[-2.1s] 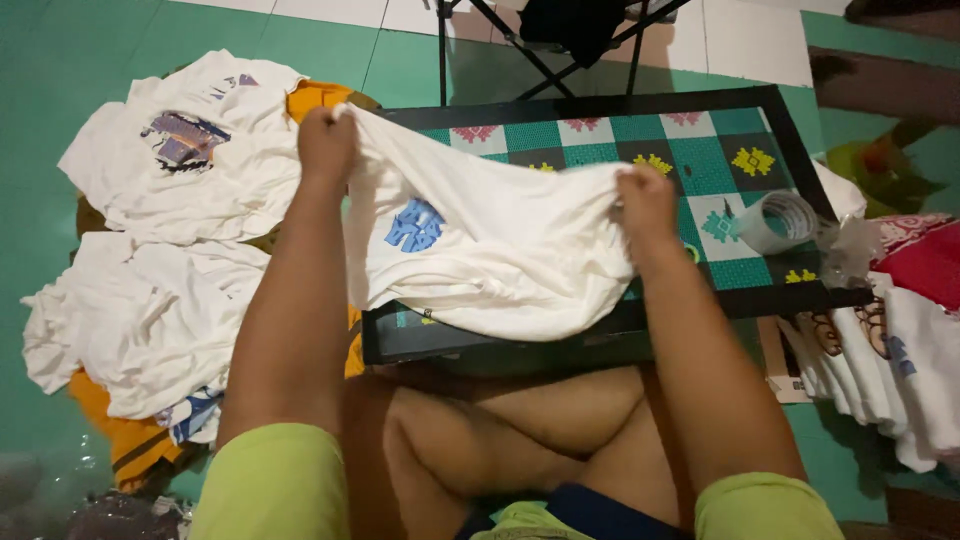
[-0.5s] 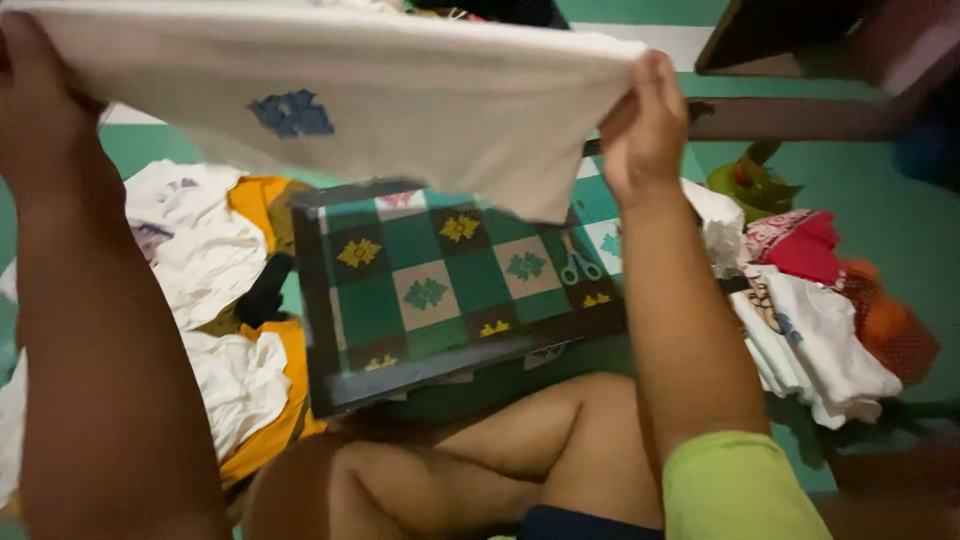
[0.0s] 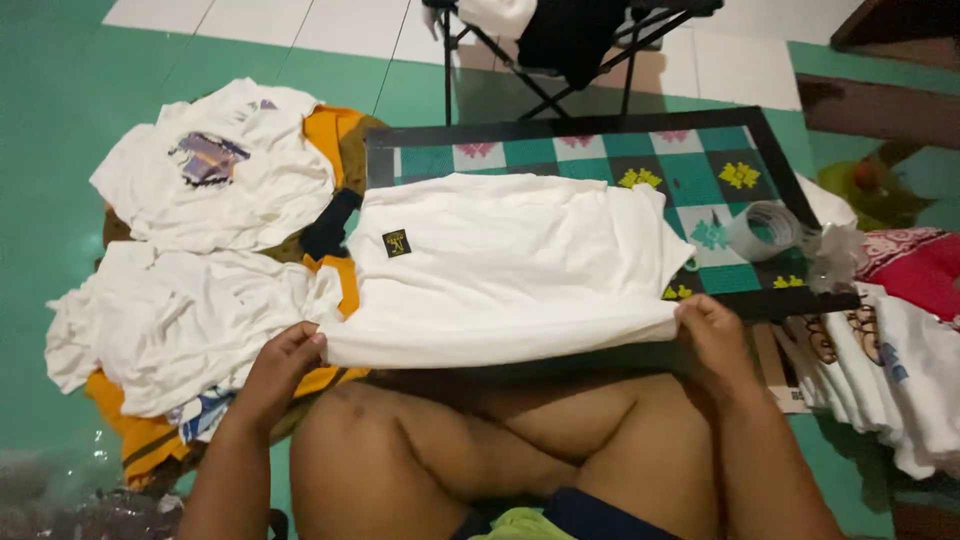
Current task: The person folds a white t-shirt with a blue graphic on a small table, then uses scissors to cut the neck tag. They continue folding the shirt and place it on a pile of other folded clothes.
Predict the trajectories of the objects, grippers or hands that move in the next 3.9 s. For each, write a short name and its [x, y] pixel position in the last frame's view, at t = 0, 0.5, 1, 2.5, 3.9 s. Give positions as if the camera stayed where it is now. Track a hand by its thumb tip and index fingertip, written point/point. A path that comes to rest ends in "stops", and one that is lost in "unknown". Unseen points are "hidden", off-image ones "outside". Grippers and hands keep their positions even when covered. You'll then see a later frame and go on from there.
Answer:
white t-shirt with blue graphic: [507, 270] [493, 277] [498, 280] [495, 283] [483, 281]
left hand: [324, 333]/[332, 339] [371, 233]/[362, 224] [353, 233]/[347, 220] [317, 336]/[316, 340] [496, 266]/[463, 217]
right hand: [677, 310]/[675, 313] [589, 196]/[595, 183] [637, 196]/[639, 188] [624, 344]/[633, 352] [498, 229]/[487, 191]

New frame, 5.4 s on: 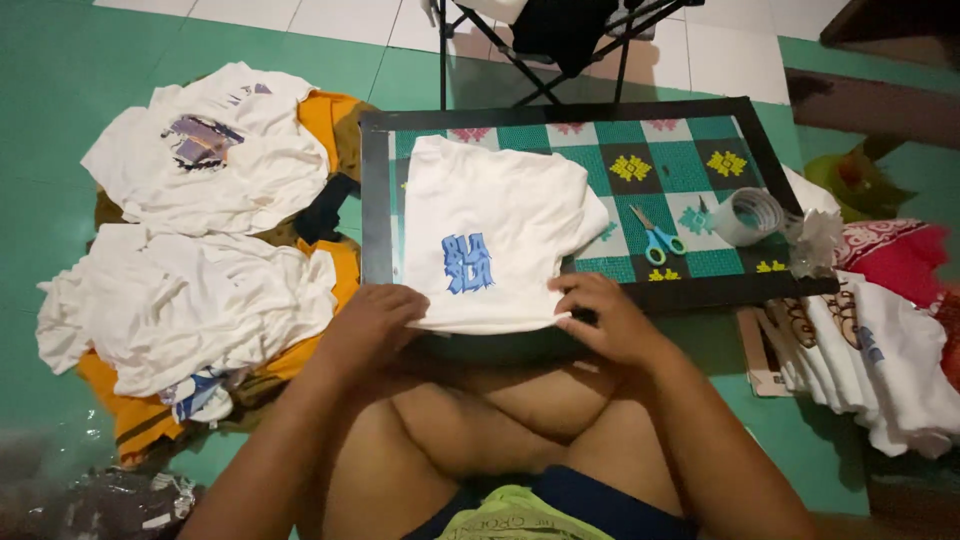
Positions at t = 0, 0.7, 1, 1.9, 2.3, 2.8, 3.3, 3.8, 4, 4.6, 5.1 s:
white t-shirt with blue graphic: [492, 235] [494, 234] [511, 74] [474, 230] [475, 229] [476, 244] [516, 259] outside [917, 322] [912, 329] [896, 339]
left hand: [419, 330]/[420, 316] [447, 163]/[422, 160] [430, 85]/[421, 77] [402, 289]/[411, 270] [406, 302]/[433, 253] [425, 221]/[414, 222] [477, 258]/[447, 243] [896, 232]/[864, 199] [838, 307]/[823, 280] [779, 380]/[772, 373] [759, 395]/[759, 388]
right hand: [560, 312]/[558, 305] [556, 173]/[558, 165] [605, 110]/[615, 71] [544, 238]/[533, 235] [519, 351]/[489, 276] [532, 226]/[547, 212] [561, 274]/[555, 267] outside [928, 356]/[928, 359] [930, 373]/outside [847, 358]/[899, 352]

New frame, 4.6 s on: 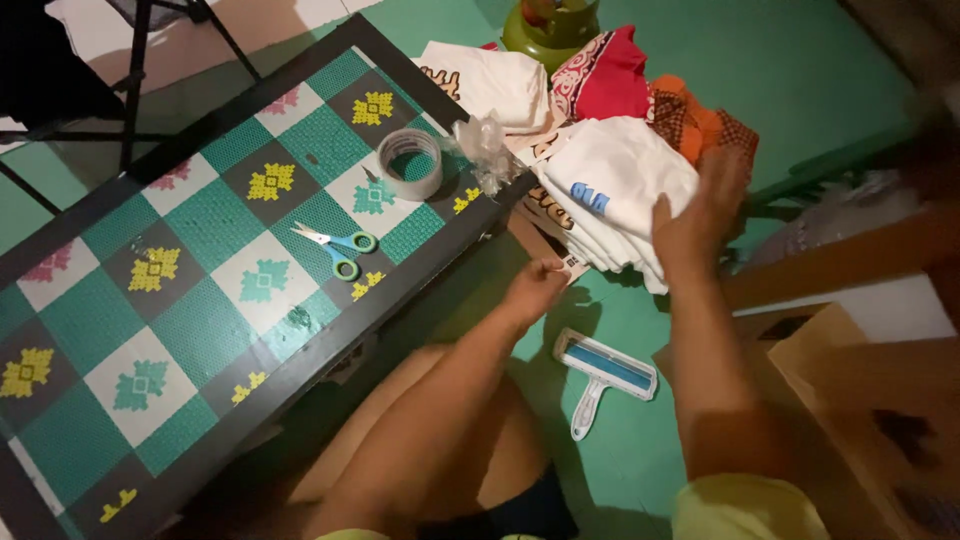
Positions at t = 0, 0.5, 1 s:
left hand: [565, 275]/[563, 267] [564, 293]/[564, 284] [567, 298]/[569, 290]
right hand: [655, 203]/[710, 158] [606, 217]/[640, 183] [607, 197]/[632, 174]

